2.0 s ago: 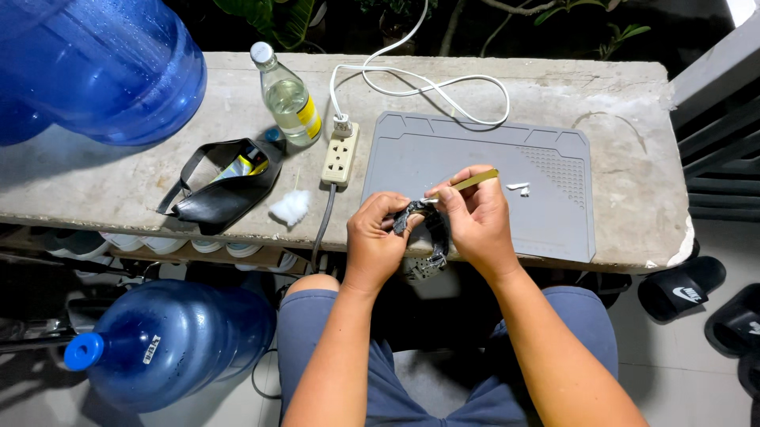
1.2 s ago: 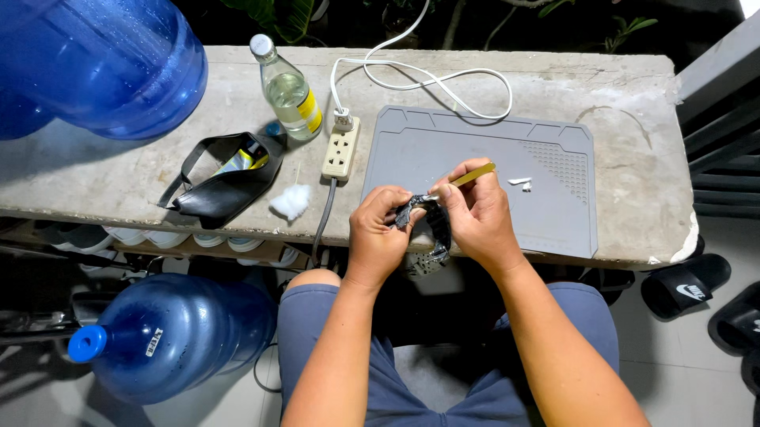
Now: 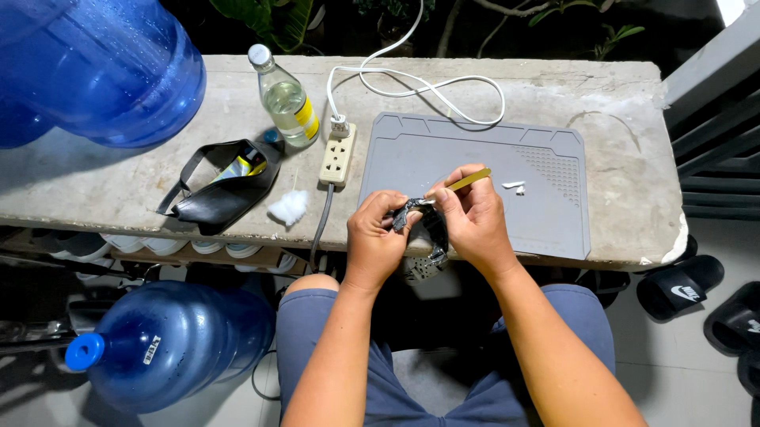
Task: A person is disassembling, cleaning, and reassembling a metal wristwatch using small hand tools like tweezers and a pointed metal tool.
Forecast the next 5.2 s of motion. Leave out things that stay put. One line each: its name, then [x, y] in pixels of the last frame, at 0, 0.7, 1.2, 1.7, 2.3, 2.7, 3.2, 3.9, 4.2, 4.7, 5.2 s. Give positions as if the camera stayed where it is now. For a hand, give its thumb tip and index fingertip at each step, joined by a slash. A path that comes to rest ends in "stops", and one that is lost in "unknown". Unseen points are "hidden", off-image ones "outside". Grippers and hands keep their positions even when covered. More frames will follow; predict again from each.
gold metal tweezers: [462, 183] [468, 180] [463, 183] [465, 181] [478, 180] [468, 189] [466, 190] [466, 189] [465, 191] [467, 187] [471, 184]
right hand: [440, 187]/[449, 183] [449, 183]/[456, 177] [441, 186]/[450, 182] [443, 184]/[452, 180] [458, 185]/[466, 178] [448, 193]/[455, 187] [443, 196]/[451, 190] [445, 193]/[451, 188] [443, 194]/[451, 190] [448, 191]/[454, 184] [454, 189]/[459, 182]

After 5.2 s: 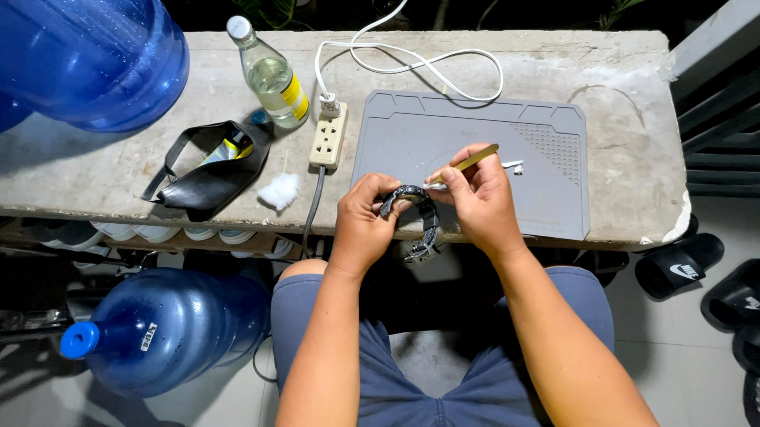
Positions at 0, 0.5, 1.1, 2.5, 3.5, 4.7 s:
gold metal tweezers: [467, 164] [462, 167] [457, 170] [450, 171] stops
right hand: [449, 168]/[454, 161] [441, 173]/[448, 165] [439, 177]/[445, 170] [426, 175]/[436, 171] stops

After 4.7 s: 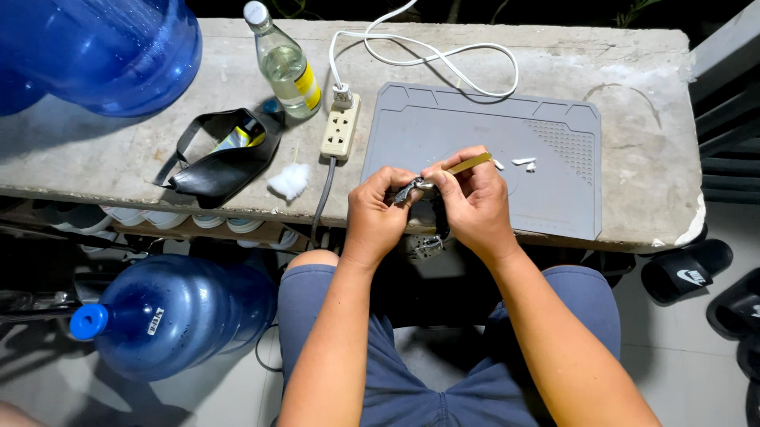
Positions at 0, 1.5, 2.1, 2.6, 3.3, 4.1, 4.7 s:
gold metal tweezers: [461, 167] [478, 181] [477, 189] [472, 201] [474, 191] [475, 191] [482, 164]
small white cotton swab tip: hidden [443, 180] [441, 184] [437, 197] [440, 180] [441, 179] [455, 159]
left hand: [422, 191]/[412, 187] [422, 197]/[422, 164] [427, 228]/[430, 172] [427, 228]/[431, 170] [427, 229]/[435, 170] [427, 227]/[435, 169] [425, 207]/[432, 175]
right hand: [436, 169]/[446, 166] [450, 180]/[464, 179] [451, 185]/[464, 188] [445, 198]/[459, 198] [447, 180]/[460, 186] [446, 183]/[460, 184] [497, 162]/[502, 167]

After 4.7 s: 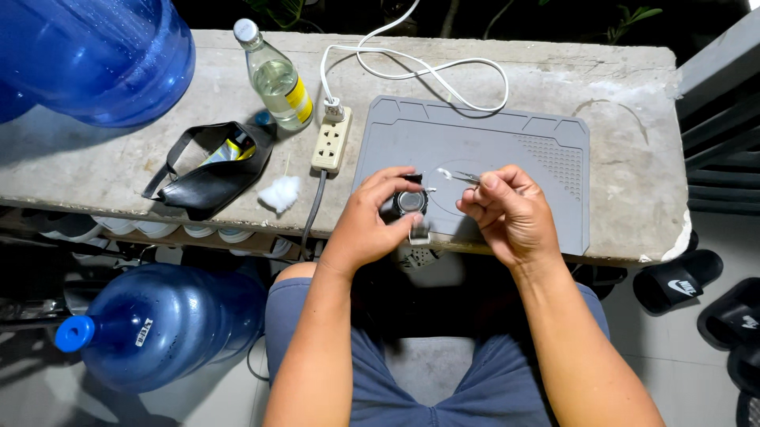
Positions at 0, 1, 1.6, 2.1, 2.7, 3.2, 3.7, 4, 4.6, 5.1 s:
gold metal tweezers: [470, 179] [511, 200] [499, 210] [491, 234] [456, 213] [443, 228] [442, 229] [442, 223] [445, 229] [452, 232]
small white cotton swab tip: [444, 173] [457, 203] [458, 206] [445, 228] [422, 219] [418, 216] [420, 217] [416, 215] [424, 218] [429, 222]
left hand: [414, 221]/[420, 190] [367, 173]/[365, 158] [407, 205]/[406, 190] [440, 230]/[445, 222] [417, 220]/[420, 212] [416, 221]/[413, 198] [422, 224]/[415, 206] [418, 220]/[414, 208] [421, 218]/[418, 206] [426, 226]/[423, 212]
right hand: [486, 177]/[491, 182] [484, 194]/[484, 171] [469, 205]/[464, 202] [454, 226]/[457, 207] [463, 216]/[441, 201] [441, 229]/[437, 212] [433, 231]/[433, 217] [441, 230]/[442, 214] [436, 230]/[436, 214] [440, 224]/[436, 216]

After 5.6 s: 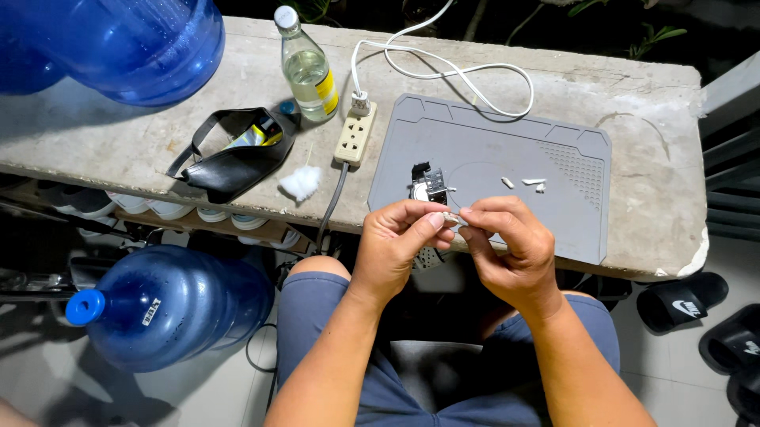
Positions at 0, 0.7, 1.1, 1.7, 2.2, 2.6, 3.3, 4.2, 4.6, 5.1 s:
metal wristwatch: [427, 186] [427, 186] [427, 186] [428, 191] [428, 191] [429, 199] [431, 202] [439, 201] stops
gold metal tweezers: [473, 227] [470, 225] [496, 223] [489, 211] [490, 210] [487, 209] [467, 217] [457, 219] stops
small white cotton swab tip: [452, 218] [452, 218] [464, 205] [471, 197] [472, 195] [466, 193] [449, 211] stops
left hand: [441, 216]/[444, 206] [443, 219]/[445, 210] [427, 199]/[411, 174] [439, 206]/[400, 166] [431, 200]/[402, 169] [433, 199]/[430, 169] [449, 241]/[438, 184] [450, 237]/[451, 183] stops
right hand: [463, 222]/[461, 215] [466, 219]/[460, 218] [476, 212]/[470, 207] [486, 207]/[487, 201] [482, 210]/[487, 202] [480, 202]/[475, 201] [466, 214]/[460, 213] [469, 217]/[459, 222] stops

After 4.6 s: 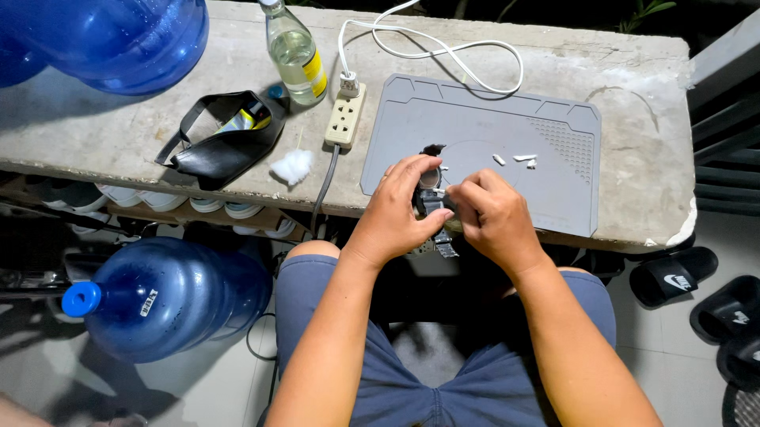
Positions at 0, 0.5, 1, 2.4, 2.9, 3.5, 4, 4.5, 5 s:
gold metal tweezers: [450, 199] [451, 200] [451, 199] [462, 205] [474, 193] [464, 195] stops
right hand: [459, 194]/[452, 202] [460, 195]/[449, 198] [461, 196]/[450, 197] [454, 193]/[447, 195] [464, 189]/[457, 183] [451, 188]/[446, 187] [453, 189]/[445, 192] [451, 196]/[446, 198] [456, 200]/[450, 203]

